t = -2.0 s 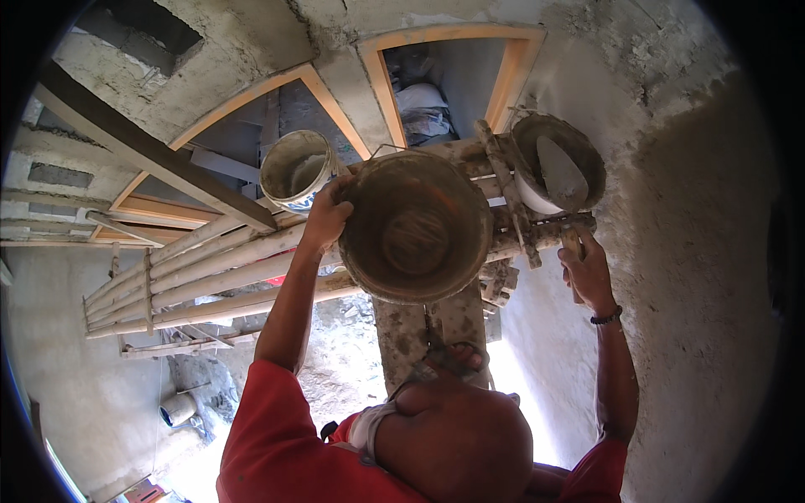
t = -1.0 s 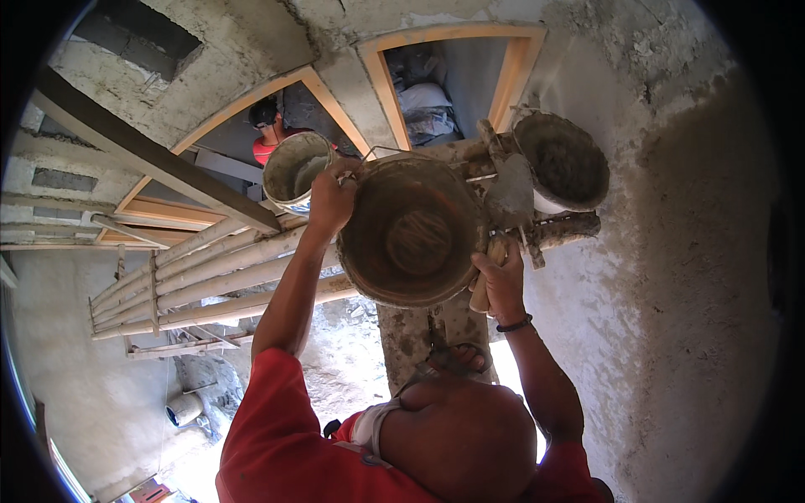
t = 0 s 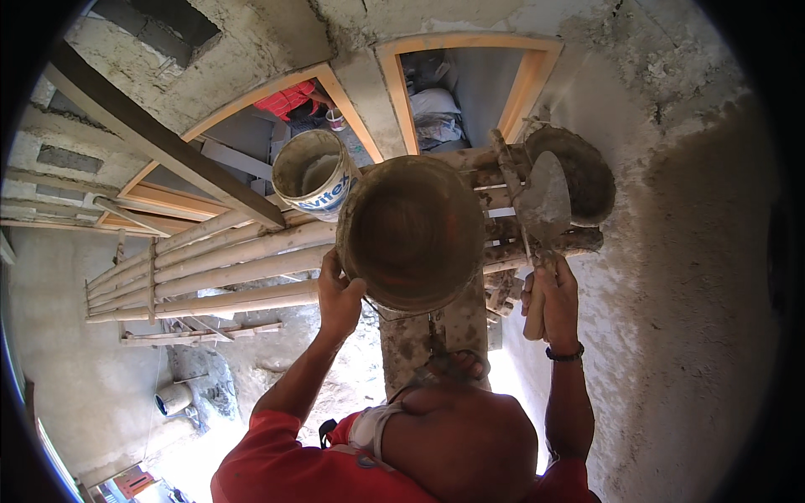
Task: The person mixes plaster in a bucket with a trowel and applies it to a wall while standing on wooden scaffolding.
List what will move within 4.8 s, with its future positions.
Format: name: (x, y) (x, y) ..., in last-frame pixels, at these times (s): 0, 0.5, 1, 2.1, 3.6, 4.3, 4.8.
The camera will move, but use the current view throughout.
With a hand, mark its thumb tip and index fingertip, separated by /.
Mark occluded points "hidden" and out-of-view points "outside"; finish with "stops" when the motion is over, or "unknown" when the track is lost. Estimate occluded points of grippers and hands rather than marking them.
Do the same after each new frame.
metal trowel with wooden handle: (545, 224) (470, 221) (488, 239) (466, 277) (459, 308) (513, 281) (480, 293)
nearly empty plaster-coated bucket: (411, 234) (419, 238) (431, 240) (444, 262) (446, 254) (423, 218) (441, 215)
left hand: (362, 278)/(349, 244) (366, 273)/(359, 238) (381, 213)/(384, 188) (448, 226)/(454, 200) (463, 202)/(473, 193) (407, 152)/(419, 146) (436, 142)/(439, 143)
right hand: (536, 269)/(534, 262) (466, 262)/(465, 249) (523, 281)/(517, 254) (471, 282)/(478, 284) (475, 317)/(469, 321) (537, 312)/(535, 310) (511, 317)/(499, 319)

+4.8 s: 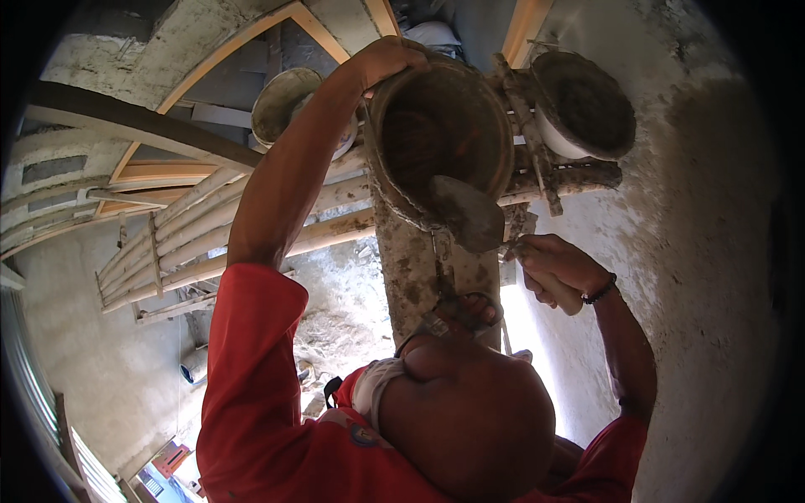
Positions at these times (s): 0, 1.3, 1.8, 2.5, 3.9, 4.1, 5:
metal trowel with wooden handle: (488, 231) (538, 175) (510, 196) (625, 136) (524, 122) (541, 155) (524, 176)
nearly empty plaster-coated bucket: (439, 145) (412, 140) (415, 134) (408, 137) (439, 137) (434, 133) (468, 179)
left hand: (426, 65)/(430, 66) (352, 89)/(361, 89) (354, 85)/(363, 91) (336, 113)/(350, 110) (379, 128)/(384, 100) (371, 112)/(375, 88) (448, 143)/(460, 119)
right hand: (524, 260)/(511, 260) (568, 228)/(555, 216) (550, 246)/(531, 235) (612, 180)/(614, 167) (558, 192)/(528, 174) (575, 219)/(553, 203) (535, 197)/(535, 196)

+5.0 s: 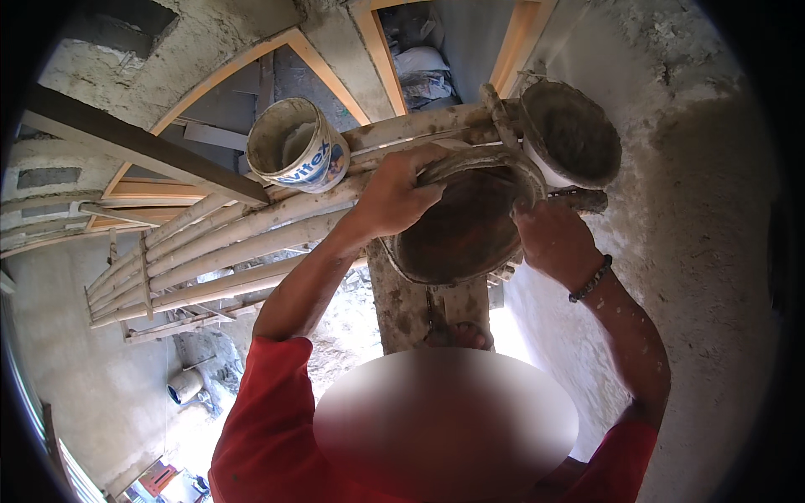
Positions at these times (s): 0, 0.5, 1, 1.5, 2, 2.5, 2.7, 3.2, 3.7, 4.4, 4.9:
metal trowel with wooden handle: (513, 210) (471, 276) (590, 183) (631, 144) (596, 136) (628, 180) (643, 268) (647, 330) (629, 275) (602, 239) (622, 220)
nearly empty plaster-coated bucket: (460, 216) (472, 211) (427, 185) (263, 340) (351, 311) hidden hidden hidden hidden hidden hidden
white bucket of wet plaster: (569, 136) (569, 136) (569, 136) (569, 136) (569, 136) (570, 133) (567, 133) (580, 143) (490, 188) (424, 220) (427, 217)
left hand: (442, 182)/(453, 158) (460, 177)/(473, 149) (350, 173)/(353, 145) (224, 320)/(228, 305) (316, 280)/(313, 240) (547, 135)/(537, 135) (543, 142)/(538, 139) (554, 155)/(550, 139) (411, 223)/(411, 189) (359, 260)/(358, 230) (358, 260)/(358, 231)
right hand: (524, 230)/(524, 229) (477, 294)/(474, 283) (586, 288)/(576, 252) (636, 186)/(639, 169) (617, 157)/(616, 156) (644, 233)/(648, 220) (645, 313)/(649, 301) (642, 371)/(646, 361) (629, 332)/(635, 318) (610, 270)/(608, 272) (628, 239)/(627, 243)

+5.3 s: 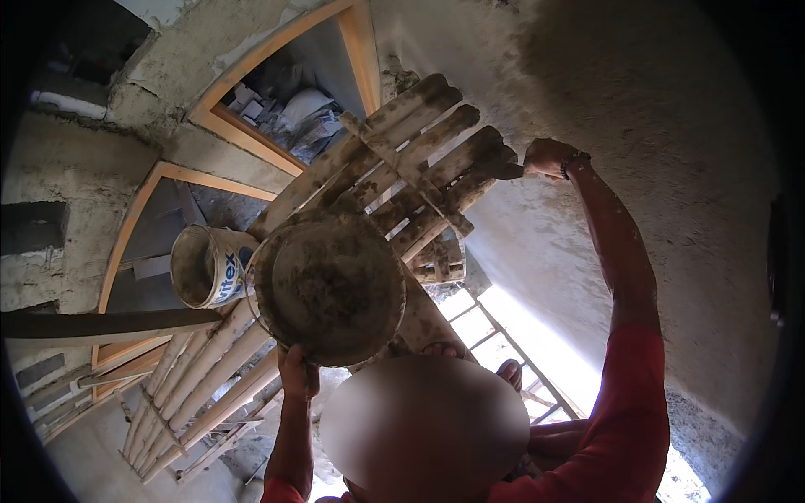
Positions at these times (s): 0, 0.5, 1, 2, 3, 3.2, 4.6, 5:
metal trowel with wooden handle: (507, 170) (504, 173) (488, 148) (445, 116) (436, 136) (408, 203) (361, 295) (358, 290)
left hand: (305, 344)/(295, 317) (304, 345)/(293, 321) (304, 345)/(293, 320) (307, 345)/(296, 319) (309, 347)/(288, 315) (312, 344)/(291, 310) (308, 326)/(291, 292) (305, 326)/(288, 294)
right hand: (532, 168)/(540, 172) (513, 180)/(516, 183) (500, 168)/(507, 164) (465, 131)/(471, 133) (480, 158)/(475, 149) (486, 215)/(464, 191) (404, 304)/(403, 298) (389, 291)/(394, 283)

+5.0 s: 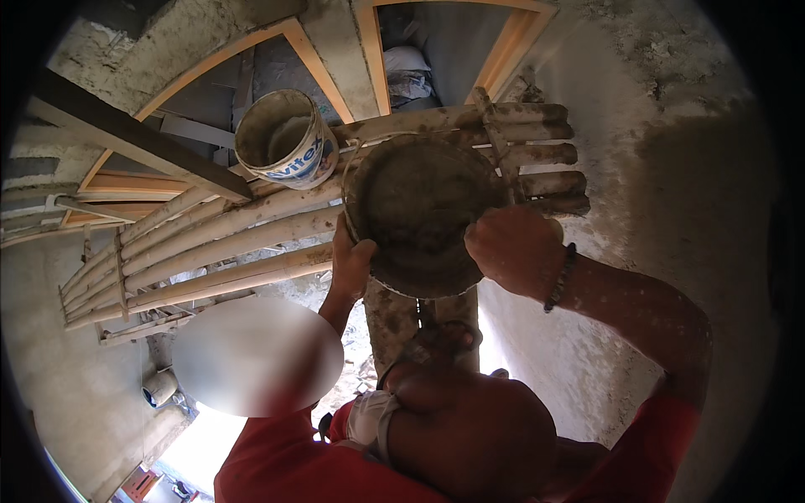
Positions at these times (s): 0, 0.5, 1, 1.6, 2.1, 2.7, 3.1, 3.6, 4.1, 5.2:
metal trowel with wooden handle: (458, 234) (490, 177) (446, 231) (443, 243) (466, 196) (437, 224) (446, 147) (451, 224) (462, 160) (451, 206)
white bucket of wet plaster: (425, 215) (432, 211) (443, 210) (437, 208) (437, 207) (431, 211) (431, 210) (433, 206) (436, 212) (431, 218)
left hand: (372, 241)/(368, 203) (373, 242)/(370, 201) (379, 235)/(376, 193) (376, 228)/(372, 192) (381, 221)/(374, 189) (373, 232)/(366, 198) (375, 235)/(361, 196) (382, 230)/(363, 193) (393, 230)/(374, 192) (385, 250)/(361, 215)
right hand: (487, 249)/(493, 245) (516, 202)/(522, 204) (483, 255)/(477, 238) (477, 268)/(479, 258) (488, 204)/(490, 201) (484, 263)/(482, 250) (490, 172)/(497, 166) (491, 247)/(487, 234) (505, 184)/(507, 177) (495, 259)/(500, 248)

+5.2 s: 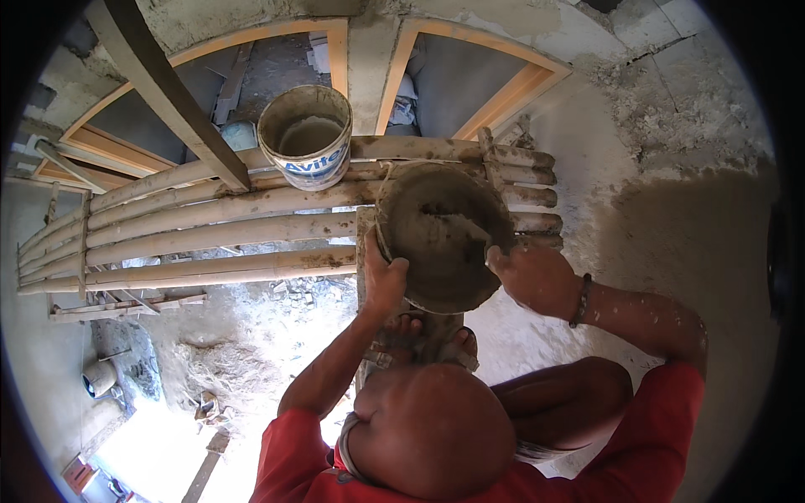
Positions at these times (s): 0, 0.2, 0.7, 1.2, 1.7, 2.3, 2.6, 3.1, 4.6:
metal trowel with wooden handle: (470, 229) (468, 239) (460, 245) (473, 239) (508, 199) (471, 240) (475, 243) (473, 213) hidden
white bucket of wet plaster: (444, 238) (451, 239) (444, 235) (442, 236) (457, 236) (440, 235) (453, 230) (447, 229) (462, 192)
right hand: (504, 277)/(507, 269) (499, 276)/(499, 267) (495, 284)/(498, 275) (497, 256)/(504, 257) (512, 215)/(517, 211) (482, 265)/(486, 261) (482, 266)/(485, 261) (484, 244)/(486, 237) unknown

